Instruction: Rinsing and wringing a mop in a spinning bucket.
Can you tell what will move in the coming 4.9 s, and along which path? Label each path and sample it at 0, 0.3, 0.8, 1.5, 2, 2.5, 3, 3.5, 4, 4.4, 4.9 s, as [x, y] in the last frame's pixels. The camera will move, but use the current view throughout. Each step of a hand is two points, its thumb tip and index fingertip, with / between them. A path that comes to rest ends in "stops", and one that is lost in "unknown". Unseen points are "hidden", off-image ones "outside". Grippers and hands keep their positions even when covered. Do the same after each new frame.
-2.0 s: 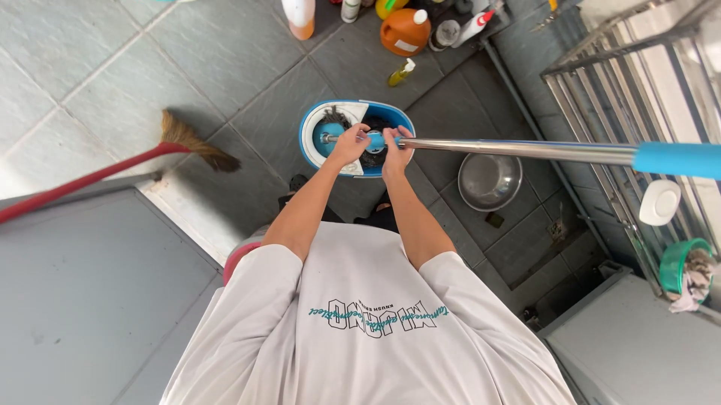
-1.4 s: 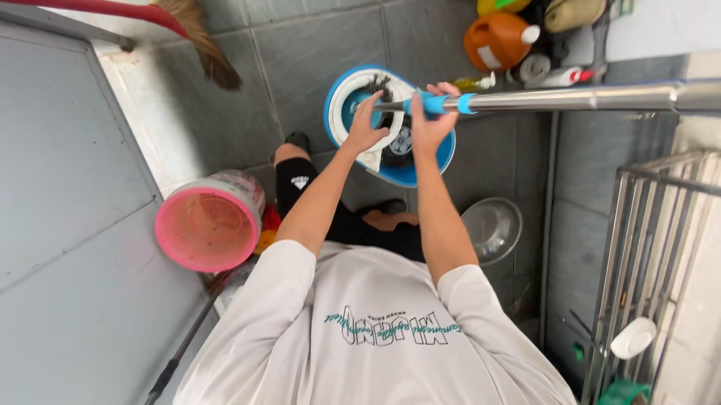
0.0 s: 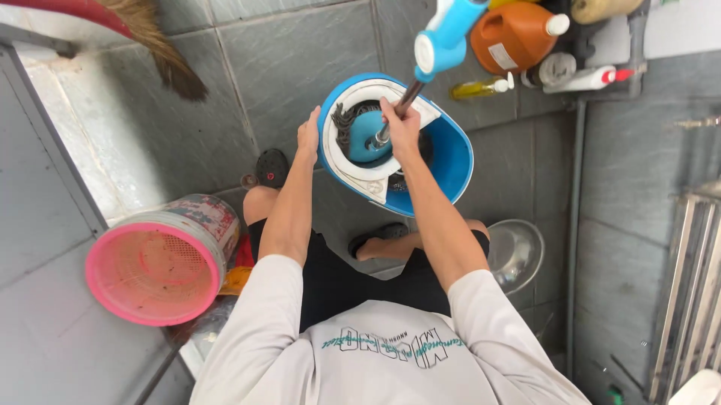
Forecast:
spin mop with steel and blue handle: [447, 36] [557, 117] [573, 254] [635, 328] [692, 375] outside outside outside outside outside outside
blue mop bucket with white spinner: [394, 144] [420, 156] [439, 172] [465, 189] [509, 209] [538, 253] [551, 264] [592, 264] [653, 267] [648, 262] [686, 288]
left hand: [317, 108]/[324, 119] [374, 150]/[353, 147] [486, 217]/[480, 208] [509, 236]/[504, 230] [555, 252]/[540, 249] [600, 301]/[581, 303] [642, 323]/[608, 318] [701, 348]/[665, 344] outside outside/[705, 353] outside
right hand: [383, 101]/[388, 115] [457, 138]/[454, 150] [546, 224]/[540, 235] [619, 285]/[610, 305] [680, 334]/[667, 350] [708, 384]/[695, 388] outside outside outside outside outside

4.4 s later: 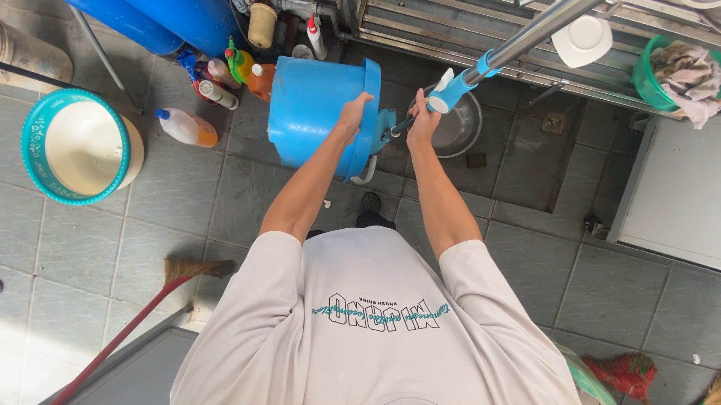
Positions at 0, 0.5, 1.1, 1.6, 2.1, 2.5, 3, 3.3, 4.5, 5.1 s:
spin mop with steel and blue handle: [448, 94] [456, 97] [444, 97] [402, 84] [407, 94] [507, 152] [602, 252] [644, 263] [638, 228] [554, 211]
blue mop bucket with white spinner: [326, 116] [332, 110] [331, 111] [330, 116] [347, 139] [398, 160] [466, 190] [510, 196] [547, 165] [515, 164]
left hand: [370, 95]/[373, 110] [378, 93]/[372, 112] [386, 110]/[375, 111] [384, 108]/[368, 114] [380, 126]/[374, 128] [433, 141]/[435, 147] [507, 176]/[506, 181] [540, 175]/[531, 184] [548, 155]/[541, 161] [516, 156]/[486, 168]
right hand: [421, 89]/[421, 109] [429, 91]/[428, 110] [418, 94]/[418, 111] [386, 92]/[388, 92] [397, 103]/[400, 109] [491, 155]/[488, 161] [590, 250]/[584, 254] [625, 256]/[622, 259] [630, 219]/[634, 218] [548, 205]/[551, 204]

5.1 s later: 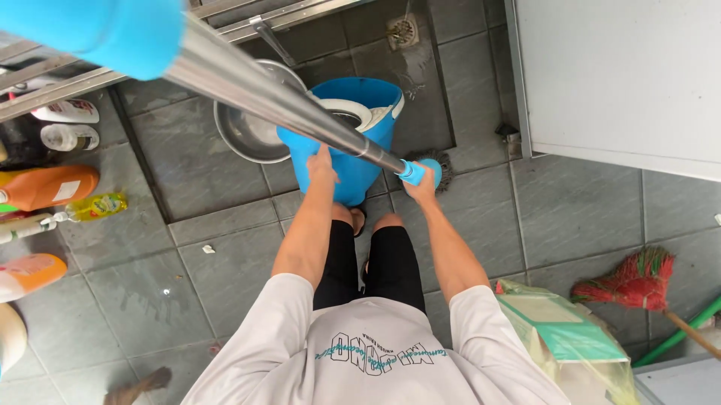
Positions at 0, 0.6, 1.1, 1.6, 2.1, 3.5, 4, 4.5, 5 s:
spin mop with steel and blue handle: [412, 173] [411, 180] [423, 142] [414, 125] [392, 116] [389, 128] [376, 126] [365, 125] [365, 123]
blue mop bucket with white spinner: [341, 135] [357, 133] [364, 110] [361, 88] [371, 102] [374, 84] [327, 92] [313, 84] [316, 86]
left hand: [326, 131]/[317, 156] [341, 144]/[322, 162] [347, 118]/[332, 123] [330, 100]/[326, 97] [349, 122]/[347, 119] [362, 128]/[357, 104] [358, 128]/[342, 116] [328, 125]/[334, 105] [328, 130]/[324, 113]
right hand: [401, 171]/[405, 166] [405, 181]/[409, 178] [411, 145]/[416, 140] [404, 131]/[411, 132] [385, 122]/[394, 123] [381, 132]/[390, 131] [370, 130]/[378, 127] [361, 128]/[367, 121] [361, 127]/[369, 123]

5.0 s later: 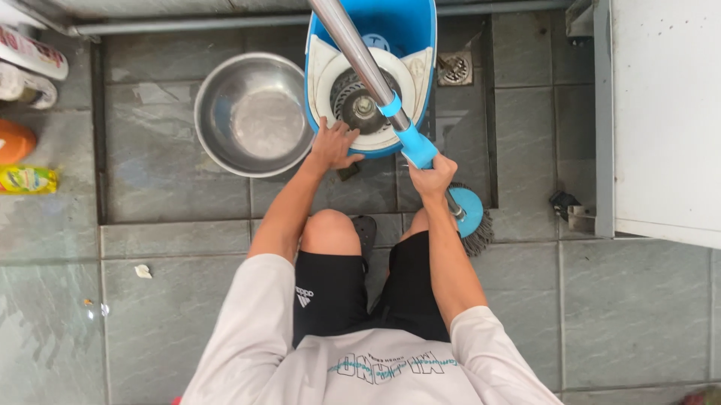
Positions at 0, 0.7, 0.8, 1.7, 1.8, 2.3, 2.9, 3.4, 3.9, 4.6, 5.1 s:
spin mop with steel and blue handle: [416, 146] [418, 155] [421, 156] [423, 163] [419, 163] [371, 203] hidden hidden hidden hidden hidden
blue mop bucket with white spinner: [371, 68] [360, 52] stops
left hand: [353, 155]/[353, 133] [368, 149]/[361, 131] [345, 82]/[342, 86] outside outside [29, 136]/[170, 56] unknown
right hand: [409, 151]/[421, 148] [408, 155]/[421, 150] [411, 159]/[424, 150] [420, 160]/[428, 162] [416, 160]/[425, 164] [381, 214]/[391, 187] unknown

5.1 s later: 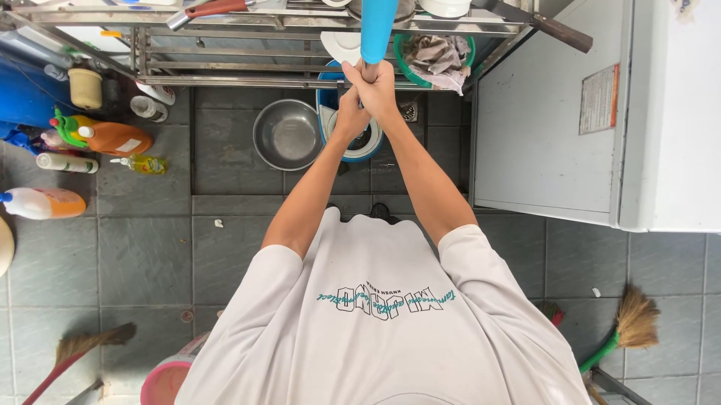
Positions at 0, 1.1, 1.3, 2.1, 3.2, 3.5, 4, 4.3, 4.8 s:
spin mop with steel and blue handle: [364, 90] [362, 91] [361, 89] [356, 117] [366, 133] [366, 131] [367, 128] [368, 125] [360, 119]
left hand: [378, 100]/[371, 80] [387, 79]/[382, 74] [384, 75]/[380, 66] [380, 116]/[372, 91] [391, 135]/[378, 123] [392, 132]/[378, 119] [392, 128]/[388, 119] [392, 122]/[388, 113] [382, 118]/[377, 105]
right hand: [346, 66]/[358, 78] [350, 35]/[359, 43] [345, 39]/[354, 49] [340, 110]/[350, 88] [354, 136]/[364, 134] [352, 136]/[365, 132] [354, 128]/[364, 126] [357, 120]/[365, 119] [348, 119]/[356, 116]

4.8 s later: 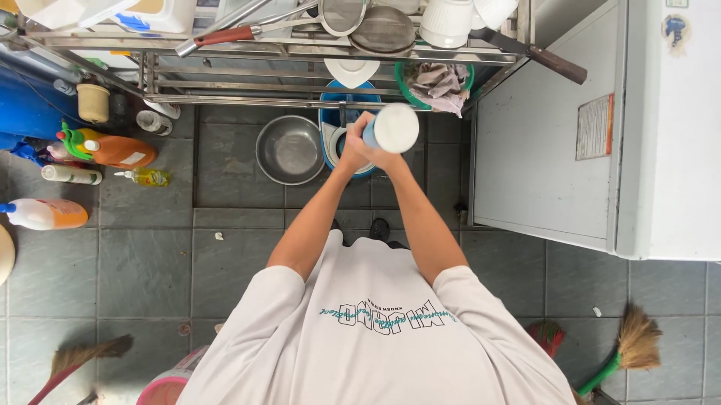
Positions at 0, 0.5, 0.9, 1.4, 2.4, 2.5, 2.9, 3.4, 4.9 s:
spin mop with steel and blue handle: [363, 137] [369, 143] [369, 135] [363, 143] [369, 143] [372, 141] [374, 147] [384, 137] [369, 163]
left hand: [385, 136]/[380, 122] [391, 140]/[385, 134] [393, 138]/[384, 126] [387, 147]/[378, 129] [396, 144]/[392, 134] [398, 142]/[396, 131] [401, 148]/[398, 139] [401, 141]/[402, 127] [379, 161]/[377, 150]
right hand: [351, 137]/[359, 134] [358, 138]/[365, 139] [353, 137]/[361, 137] [345, 142]/[352, 140] [359, 139]/[368, 141] [362, 137]/[370, 138] [367, 144]/[377, 145] [374, 129]/[386, 134] [357, 164]/[361, 160]

